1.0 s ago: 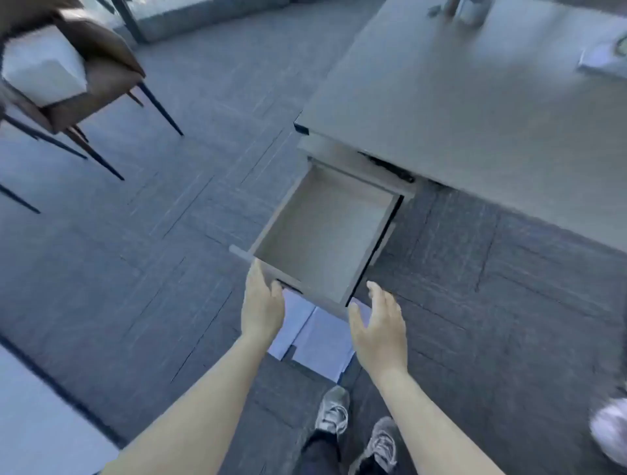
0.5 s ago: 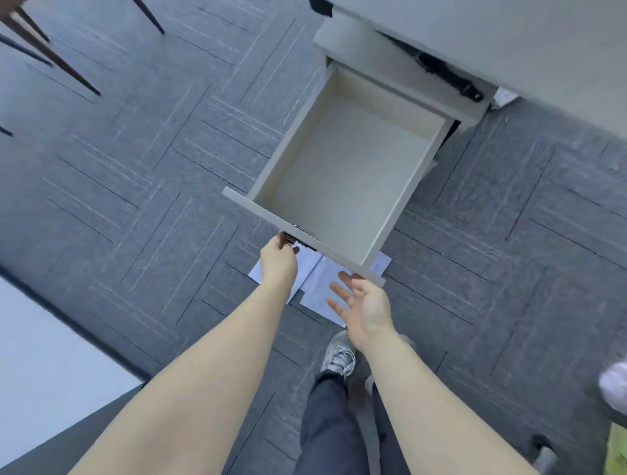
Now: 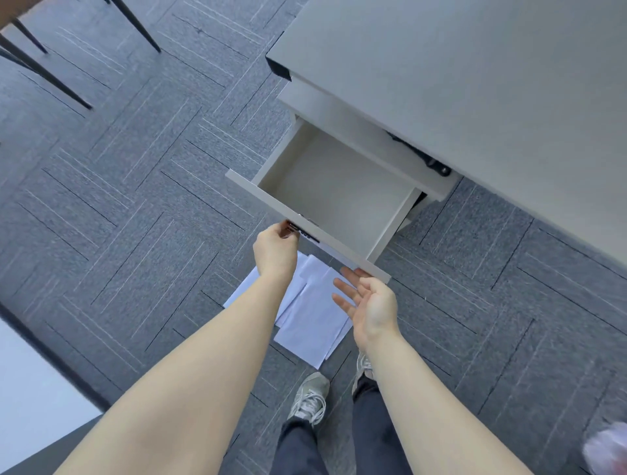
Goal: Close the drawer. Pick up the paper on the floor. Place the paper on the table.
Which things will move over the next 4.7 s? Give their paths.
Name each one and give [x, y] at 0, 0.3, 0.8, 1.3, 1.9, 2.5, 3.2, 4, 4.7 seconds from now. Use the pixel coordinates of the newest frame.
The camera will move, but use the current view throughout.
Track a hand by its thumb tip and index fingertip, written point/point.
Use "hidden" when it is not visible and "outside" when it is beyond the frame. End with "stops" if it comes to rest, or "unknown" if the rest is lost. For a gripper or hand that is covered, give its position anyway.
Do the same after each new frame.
light grey drawer: [328, 198] [346, 173] [358, 165] [358, 163] hidden hidden hidden hidden [263, 152]
stack of white paper sheets: [299, 307] [299, 307] [299, 307] [299, 307] [299, 307] [302, 303] [310, 303] [306, 299] outside
left hand: [294, 232]/[300, 224] [331, 184]/[330, 177] [346, 158]/[341, 159] [344, 157]/[342, 168] [249, 296]/[248, 291] [260, 289]/[251, 284] [286, 292]/[274, 277] [285, 299]/[288, 292] outside
right hand: [363, 283]/[351, 271] [397, 228]/[388, 219] [409, 206]/[405, 192] [406, 204]/[405, 193] [316, 328]/[327, 323] [328, 317]/[350, 323] [343, 312]/[344, 317] [311, 306]/[321, 304] outside/[448, 2]

